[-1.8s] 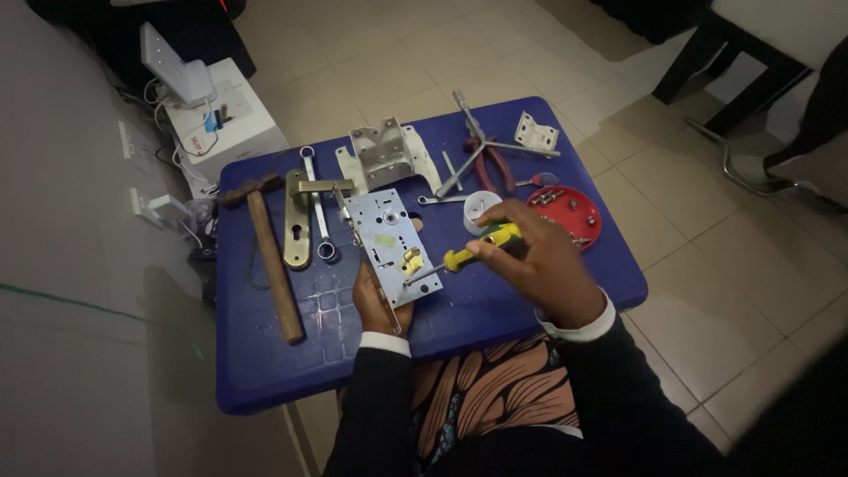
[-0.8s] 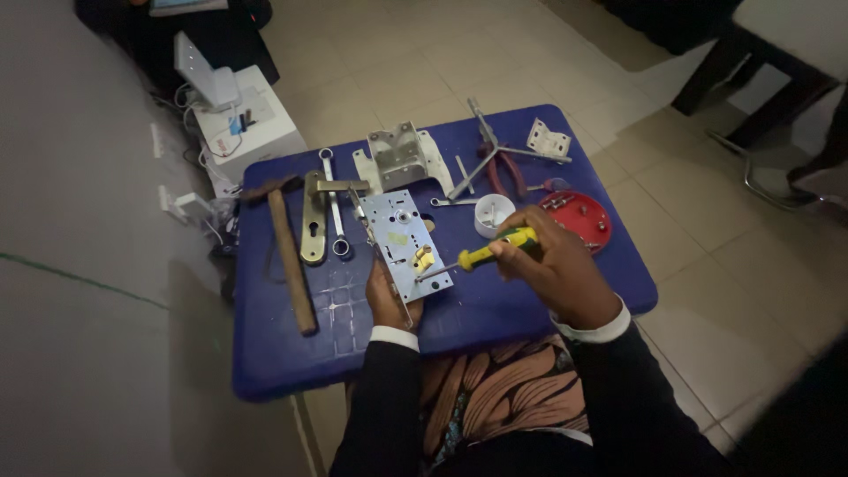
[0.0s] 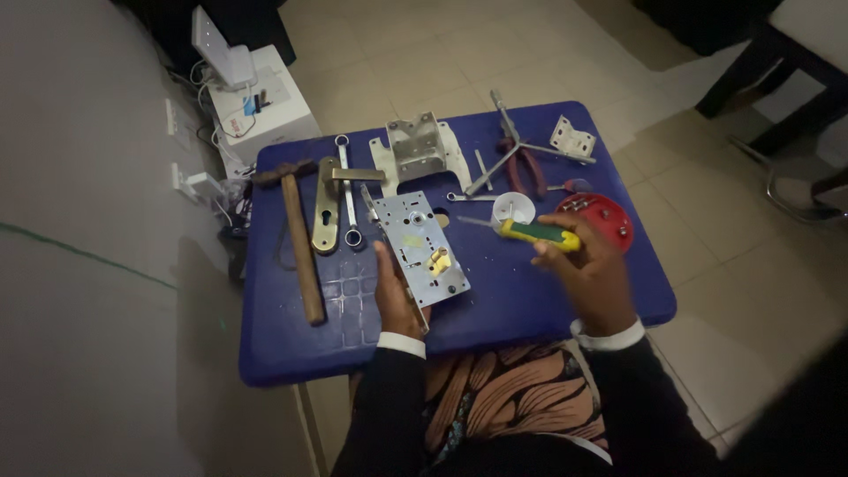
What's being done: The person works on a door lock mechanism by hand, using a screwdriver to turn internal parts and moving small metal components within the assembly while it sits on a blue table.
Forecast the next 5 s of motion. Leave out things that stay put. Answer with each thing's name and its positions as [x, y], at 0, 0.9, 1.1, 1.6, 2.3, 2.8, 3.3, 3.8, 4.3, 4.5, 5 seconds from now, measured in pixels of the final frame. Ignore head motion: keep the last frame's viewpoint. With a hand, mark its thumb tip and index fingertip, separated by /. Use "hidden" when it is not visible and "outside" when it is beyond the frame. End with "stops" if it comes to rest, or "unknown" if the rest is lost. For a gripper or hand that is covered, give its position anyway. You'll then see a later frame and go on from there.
yellow and green screwdriver: [517, 231] [502, 240] [501, 241] [515, 230] [474, 238] [459, 243] stops
right hand: [540, 245]/[542, 222] [517, 269]/[523, 239] [515, 268]/[521, 237] [557, 245]/[541, 229] [511, 250]/[486, 240] [497, 250]/[472, 238] stops

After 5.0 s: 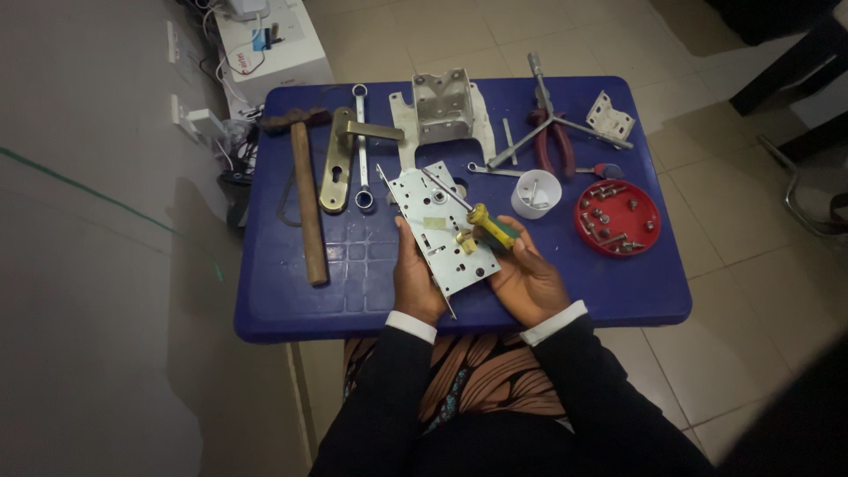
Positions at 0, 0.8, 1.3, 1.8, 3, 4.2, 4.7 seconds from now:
yellow and green screwdriver: [478, 215] [477, 216] [477, 216] [477, 216] [550, 253] [538, 257] [511, 266]
right hand: [518, 237]/[500, 216] [517, 237]/[498, 214] [516, 236]/[497, 213] [516, 235]/[499, 213] [595, 247]/[596, 231] [573, 260]/[576, 237] [512, 275]/[510, 252]

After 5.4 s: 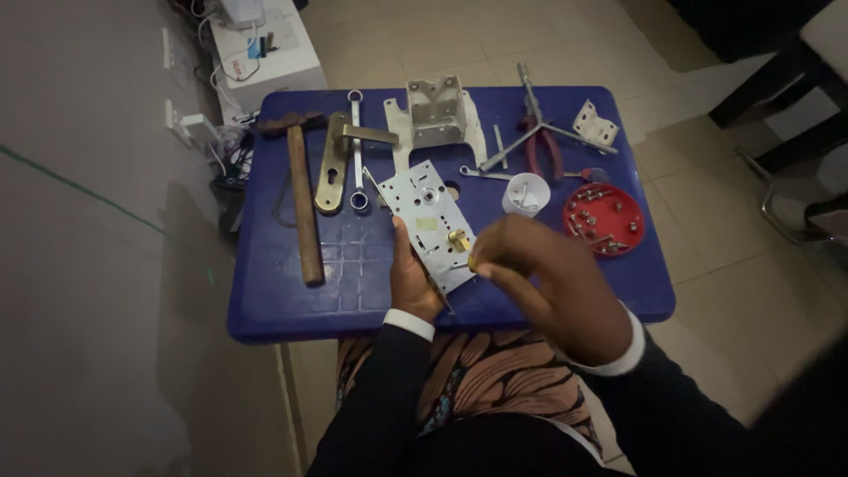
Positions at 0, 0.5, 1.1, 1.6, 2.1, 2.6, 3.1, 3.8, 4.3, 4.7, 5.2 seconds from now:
yellow and green screwdriver: [476, 262] [481, 257] [512, 260] [582, 221] [508, 215] [496, 202] [489, 207] [503, 211] stops
small white plastic cup: [526, 195] [526, 195] [526, 195] [526, 195] [526, 195] [526, 195] [526, 195] [526, 195] [523, 201] [533, 199] [526, 213]
right hand: [485, 276]/[484, 264] [504, 283]/[489, 257] [513, 262]/[516, 234] [622, 218]/[625, 203] [507, 256]/[514, 255] [486, 253]/[486, 239] [485, 257]/[482, 238] [529, 240]/[538, 220] [515, 223]/[540, 166] [518, 214]/[551, 157] [511, 233]/[538, 176]

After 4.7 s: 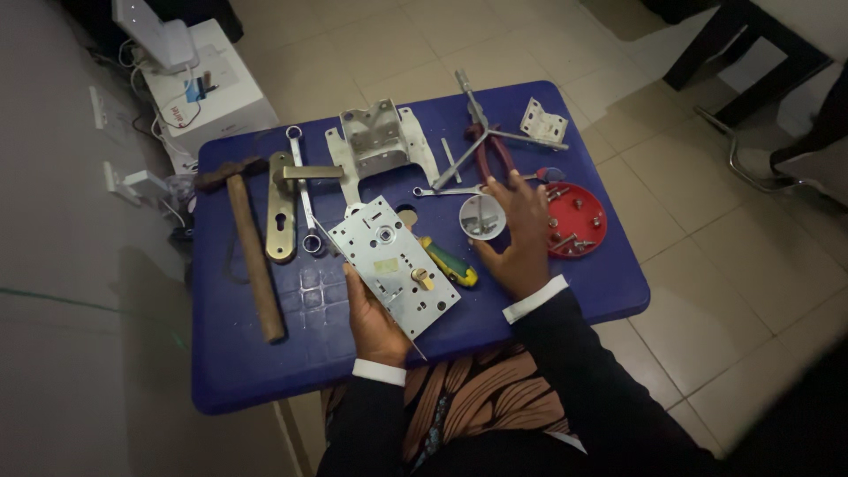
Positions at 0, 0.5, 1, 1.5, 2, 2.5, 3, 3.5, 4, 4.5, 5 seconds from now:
small white plastic cup: [482, 217] [480, 232] [479, 233] [461, 242] stops
right hand: [467, 238]/[486, 178] [465, 257]/[480, 197] [456, 253]/[488, 200] [474, 239]/[473, 233] [467, 246]/[464, 233] [464, 247]/[463, 242] [466, 251]/[462, 245] [465, 244]/[463, 239] [469, 246]/[469, 243] [470, 242]/[470, 240] [478, 226]/[482, 224]

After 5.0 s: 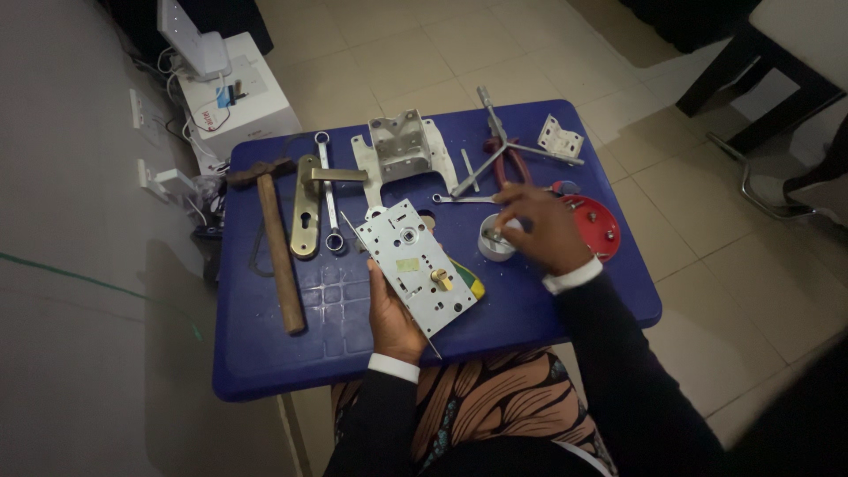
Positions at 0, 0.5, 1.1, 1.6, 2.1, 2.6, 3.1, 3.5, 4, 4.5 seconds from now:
silver mortise lock body: [416, 268] [414, 268] [412, 270] [393, 283] [410, 291] stops
small metal screw: hidden [466, 264] [484, 274] [483, 269] [481, 268] [460, 252] [414, 224] [409, 223] hidden hidden
left hand: [367, 265]/[408, 242] [367, 266]/[406, 242] [363, 266]/[406, 242] [323, 277]/[382, 238] [343, 271]/[405, 243] [355, 273]/[403, 252] [354, 271]/[401, 252] [351, 271]/[400, 251] [347, 271]/[406, 246] [348, 267]/[408, 241]
right hand: [500, 230]/[504, 229] [476, 265]/[472, 262] [498, 277]/[496, 271] [491, 268]/[491, 261] [488, 271]/[489, 267] [472, 260]/[470, 249] [424, 231]/[426, 190] [418, 228]/[419, 188] [503, 220]/[499, 206] [514, 236]/[508, 221]

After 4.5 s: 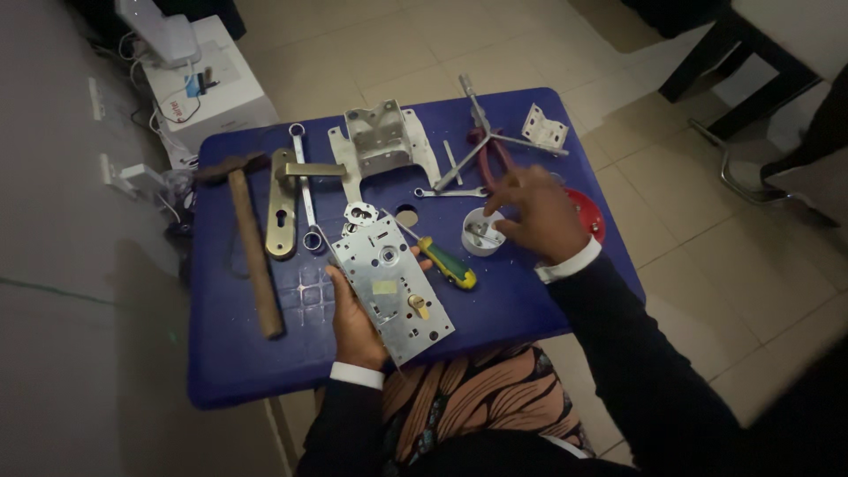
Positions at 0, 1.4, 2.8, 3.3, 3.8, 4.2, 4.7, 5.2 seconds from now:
right hand: [499, 230]/[493, 215] [480, 215]/[481, 208] [395, 225]/[400, 218] [401, 222]/[401, 215] [389, 225]/[389, 215] [389, 224]/[387, 216] [415, 211]/[411, 205] [456, 304]/[434, 272]

